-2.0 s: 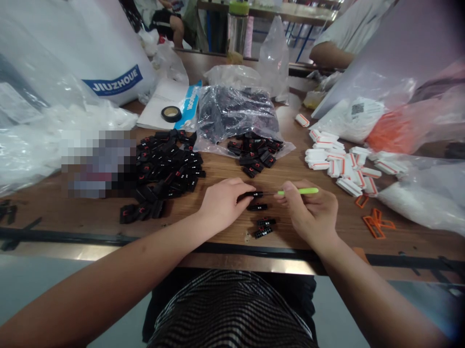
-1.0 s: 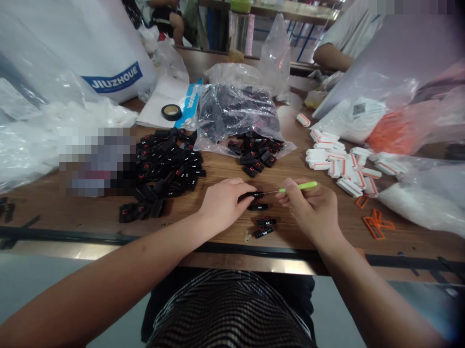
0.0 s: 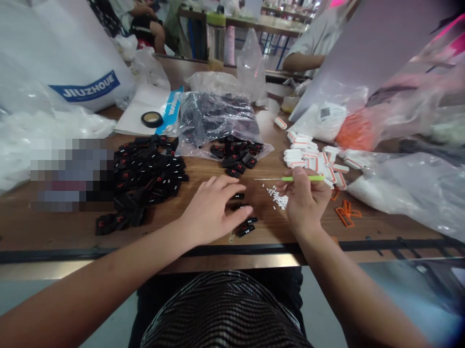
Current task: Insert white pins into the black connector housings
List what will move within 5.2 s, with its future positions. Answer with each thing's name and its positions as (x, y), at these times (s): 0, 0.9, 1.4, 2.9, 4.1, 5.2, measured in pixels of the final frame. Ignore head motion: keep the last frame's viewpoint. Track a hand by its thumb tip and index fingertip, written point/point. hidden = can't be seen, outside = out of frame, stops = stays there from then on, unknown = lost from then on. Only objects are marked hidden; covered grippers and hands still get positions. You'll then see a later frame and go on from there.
green-handled pick tool: (299, 179) (351, 163) (342, 167) (338, 171) (334, 169) (333, 170)
left hand: (251, 212)/(249, 193) (201, 184)/(205, 181) (231, 176)/(237, 177) (220, 185)/(226, 179) (241, 206)/(246, 199) (236, 205)/(238, 201)
right hand: (297, 168)/(286, 177) (342, 158)/(341, 155) (332, 158)/(334, 159) (326, 164)/(326, 164) (323, 163)/(321, 163) (284, 183)/(286, 189)

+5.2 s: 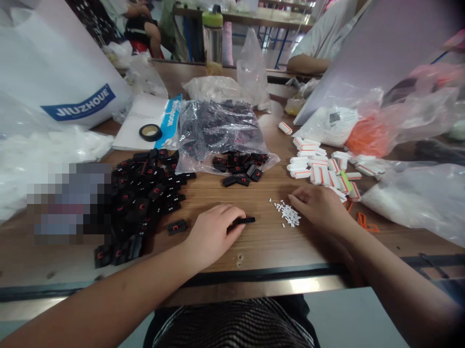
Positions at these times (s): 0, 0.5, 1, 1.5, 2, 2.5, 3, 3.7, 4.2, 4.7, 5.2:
black connector housing: (245, 220) (246, 220) (246, 220) (244, 221) (242, 220) (245, 220) (246, 220) (245, 221) (242, 222) (242, 223) (252, 242)
small white pin: hidden hidden (255, 217) (247, 221) (249, 220) (250, 219) (250, 219) (249, 221) (250, 228) (251, 236) (253, 244)
small white pin: hidden hidden hidden hidden hidden hidden (289, 192) (252, 219) (253, 227) (254, 235) (255, 244)
left hand: (242, 225)/(243, 221) (241, 225)/(243, 221) (241, 224)/(243, 222) (242, 225)/(244, 223) (241, 224)/(243, 221) (241, 224)/(242, 222) (241, 224)/(242, 222) (242, 226)/(244, 224) (241, 226)/(241, 226) (242, 226)/(244, 224) (247, 251)/(250, 243)
right hand: (291, 197)/(293, 203) (295, 199)/(293, 201) (262, 216)/(262, 218) (251, 221)/(250, 224) (253, 228)/(244, 226) (285, 201)/(284, 205) (292, 192)/(291, 195) (258, 221)/(259, 222) (246, 223)/(249, 226) (251, 230)/(248, 229) (246, 185)/(243, 180)

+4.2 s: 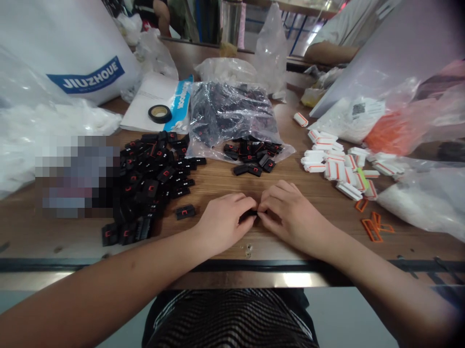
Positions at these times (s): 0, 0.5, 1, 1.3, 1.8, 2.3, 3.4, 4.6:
black connector housing: (252, 213) (252, 213) (262, 233) stops
black connector housing: (254, 169) (254, 169) (256, 171) (253, 202) (257, 210) (258, 209) (259, 210) (255, 212)
small white pin: (261, 219) (262, 226) (264, 235) stops
small white pin: (265, 218) (265, 226) (266, 235) stops
small white pin: hidden hidden hidden hidden hidden (280, 191) (267, 206) (260, 211)
left hand: (252, 216)/(252, 216) (252, 217)/(255, 214) (258, 241)/(261, 234) (250, 210)/(257, 202) (253, 214)/(252, 212) stops
right hand: (259, 213)/(261, 216) (264, 220)/(260, 219) (258, 175)/(255, 170) (260, 201)/(256, 202) (298, 190)/(297, 194) (284, 189)/(283, 193) (273, 203)/(272, 206) (265, 213)/(263, 216)

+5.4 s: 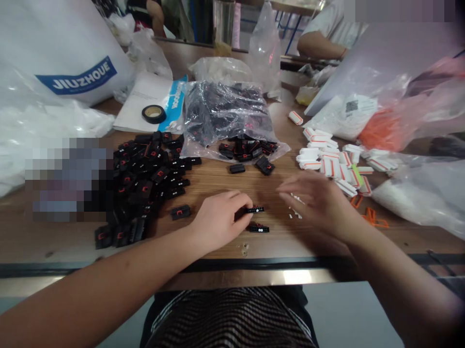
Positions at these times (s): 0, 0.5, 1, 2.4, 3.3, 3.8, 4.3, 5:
black connector housing: (237, 168) (237, 168) (237, 168) (237, 168) (244, 188) (244, 194) (249, 198) (248, 201)
small white pin: hidden (282, 195) (256, 210) (261, 217) stops
left hand: (249, 214)/(249, 212) (250, 215)/(250, 213) (249, 216)/(250, 214) (249, 221)/(252, 217) (238, 200)/(241, 199) (238, 199)/(243, 193) (245, 202)/(247, 197) (248, 206)/(249, 200)
right hand: (282, 196)/(278, 198) (287, 193)/(286, 198) (261, 212)/(261, 215) (254, 181)/(249, 181) (250, 192)/(241, 186) (253, 195)/(248, 192) (295, 195)/(293, 197) (261, 202)/(261, 204)

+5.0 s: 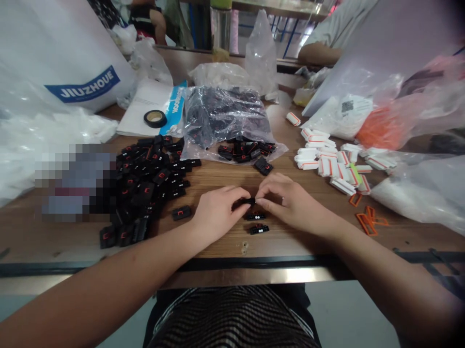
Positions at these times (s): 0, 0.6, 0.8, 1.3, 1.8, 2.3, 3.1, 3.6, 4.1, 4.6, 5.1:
small white pin: hidden hidden hidden hidden hidden hidden (283, 194) (253, 201) (254, 200) stops
right hand: (259, 201)/(260, 203) (256, 201)/(256, 205) (256, 204)/(254, 207) (289, 192)/(288, 196) (294, 191)/(291, 195) (290, 194)/(287, 199) (287, 194)/(286, 197) (257, 201)/(259, 205) (253, 203)/(254, 207) (259, 204)/(251, 202) (261, 194)/(260, 199)

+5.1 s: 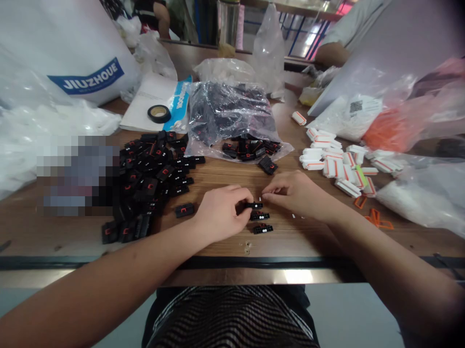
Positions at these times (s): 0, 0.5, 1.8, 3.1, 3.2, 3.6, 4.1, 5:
right hand: (265, 194)/(264, 199) (268, 193)/(265, 195) (259, 202)/(259, 206) (258, 203)/(259, 206) (258, 203)/(258, 207) (257, 203)/(258, 209) (256, 205)/(257, 208) (271, 204)/(266, 203)

